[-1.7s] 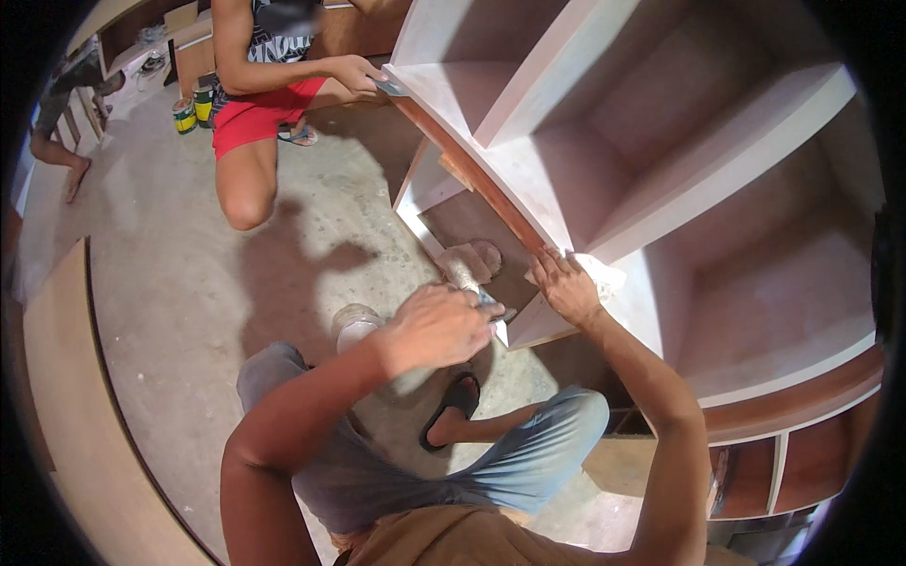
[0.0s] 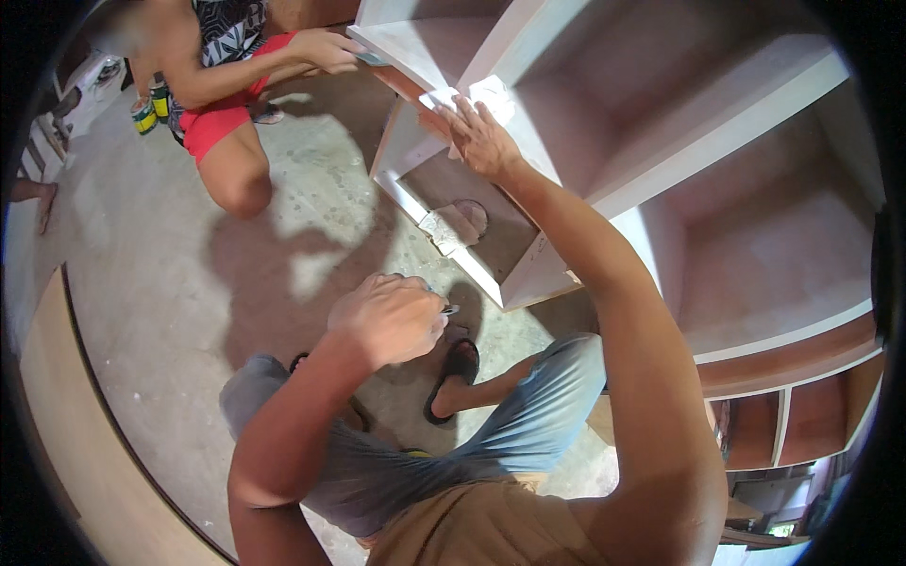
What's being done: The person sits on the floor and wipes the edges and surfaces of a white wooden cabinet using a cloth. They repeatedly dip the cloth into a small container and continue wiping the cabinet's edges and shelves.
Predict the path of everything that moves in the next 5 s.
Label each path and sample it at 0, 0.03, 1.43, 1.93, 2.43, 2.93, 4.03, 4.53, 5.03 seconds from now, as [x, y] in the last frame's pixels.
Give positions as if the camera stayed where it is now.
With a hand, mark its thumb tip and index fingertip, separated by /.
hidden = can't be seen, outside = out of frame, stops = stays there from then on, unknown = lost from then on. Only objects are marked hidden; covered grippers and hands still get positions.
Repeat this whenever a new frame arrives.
white cloth rag: [481, 99] [490, 103] hidden hidden hidden hidden [612, 467] [623, 402] [553, 414]
blue-grey sandpaper piece: [447, 308] [451, 307] [367, 252] hidden hidden hidden hidden hidden hidden
left hand: [436, 319]/[430, 308] [437, 320]/[430, 310] [366, 272]/[365, 260] [342, 335]/[337, 324] [349, 345]/[344, 338] [377, 358]/[373, 353] [403, 363]/[395, 363] [401, 366]/[395, 357] [391, 370]/[386, 362]
right hand: [460, 149]/[444, 116] [466, 157]/[450, 122] [456, 455]/[460, 449] [443, 349]/[448, 345] [431, 304]/[436, 301] [469, 371]/[471, 365] [618, 456]/[619, 447] [618, 406]/[612, 391] [553, 423]/[544, 399]

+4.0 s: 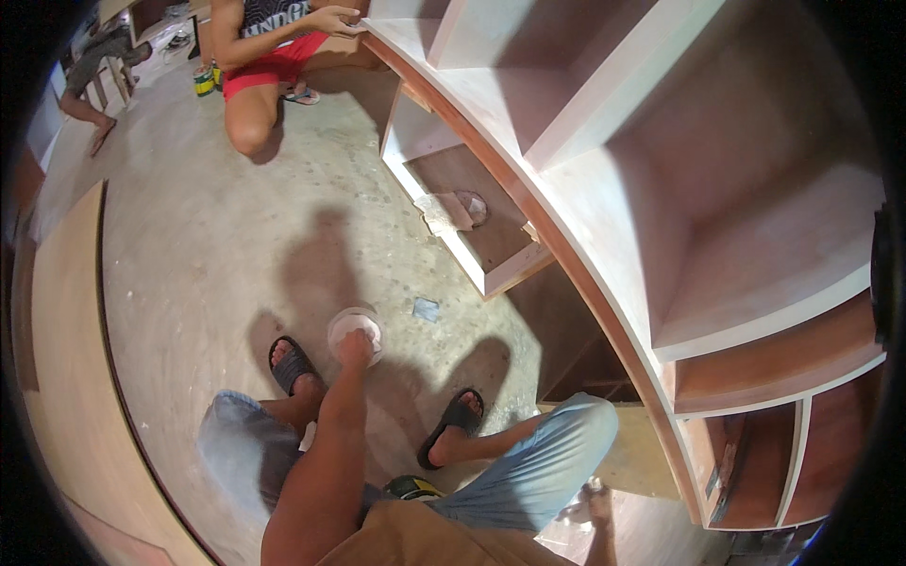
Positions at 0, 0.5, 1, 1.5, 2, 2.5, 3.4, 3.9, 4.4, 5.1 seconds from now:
white cloth rag: [578, 505] [574, 388] [493, 397] [481, 401] [529, 396] [521, 446] [511, 446] [510, 442] [523, 434] [515, 427]
blue-grey sandpaper piece: hidden hidden hidden [357, 335] [401, 304] [447, 275] [547, 214] [573, 250] [546, 200] [530, 266]
left hand: [374, 335]/[368, 336] [374, 343]/[372, 334] [362, 342]/[360, 334] [362, 340]/[360, 335] [409, 294]/[411, 285] [596, 280]/[580, 249] [570, 240]/[539, 218] [585, 264]/[559, 236] [559, 217]/[526, 193] [526, 270]/[521, 260]
right hand: [587, 494]/[592, 484] [567, 392]/[560, 370] [488, 405]/[487, 379] [487, 408]/[487, 390] [484, 442]/[484, 430] [481, 489]/[477, 485] [478, 501]/[468, 489] [471, 491]/[466, 484] [477, 489]/[477, 473] [474, 482]/[466, 465]

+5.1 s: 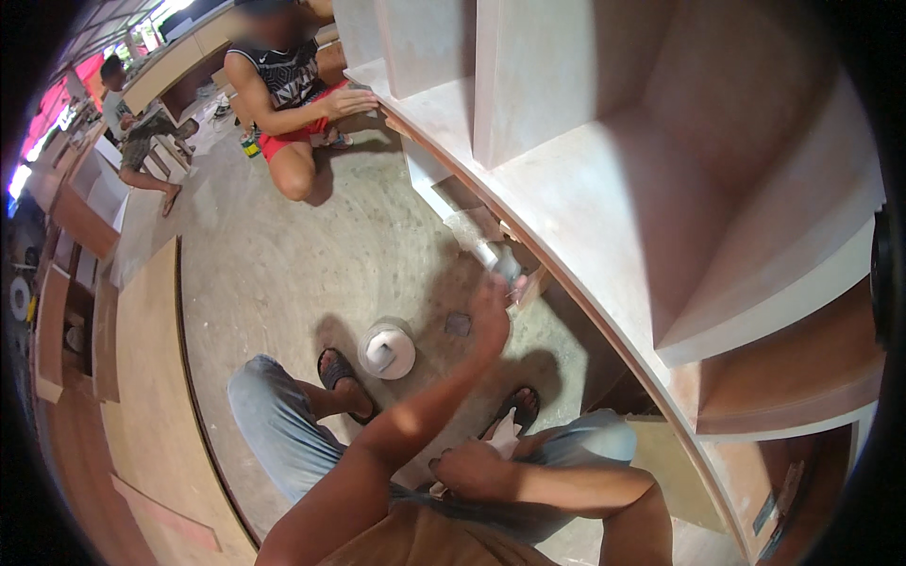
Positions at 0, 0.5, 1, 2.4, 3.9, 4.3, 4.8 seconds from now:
white cloth rag: [503, 437] [509, 445] [521, 451] [500, 445] [473, 415] [481, 429] [472, 419]
blue-grey sandpaper piece: [507, 267] [528, 257] [495, 226] [508, 237] [507, 227] [501, 216] [520, 226]
left hand: [498, 272]/[501, 262] [520, 251]/[523, 246] [505, 220]/[509, 223] [516, 220]/[521, 221] [520, 230]/[521, 228] [486, 198]/[500, 203] [487, 195]/[492, 203]
right hand: [448, 488]/[445, 470] [457, 484]/[457, 476] [459, 492]/[459, 481] [501, 454]/[474, 426] [480, 421]/[458, 399] [484, 435]/[465, 401] [475, 426]/[460, 395]

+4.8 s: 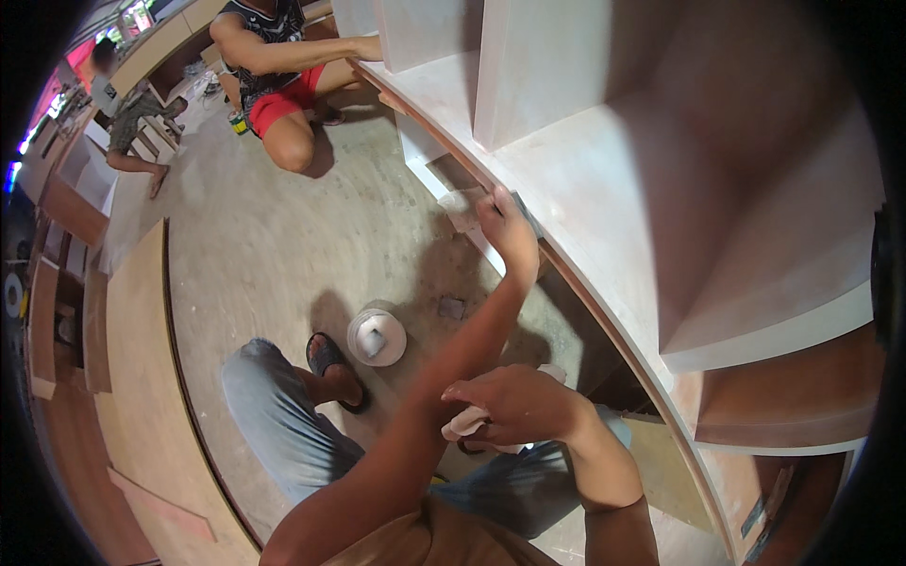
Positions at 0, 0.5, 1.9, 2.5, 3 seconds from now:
white cloth rag: [469, 423] [497, 395] [494, 421] [482, 414] [471, 415]
blue-grey sandpaper piece: [521, 212] [453, 254] [519, 232] [483, 195] [477, 188]
left hand: [487, 177]/[492, 186] [443, 233]/[452, 237] [522, 215]/[526, 213] [495, 191]/[499, 187] [491, 177]/[494, 175]
right hand: [472, 431]/[455, 397] [491, 412]/[486, 383] [495, 431]/[476, 396] [485, 428]/[464, 391] [466, 431]/[452, 392]

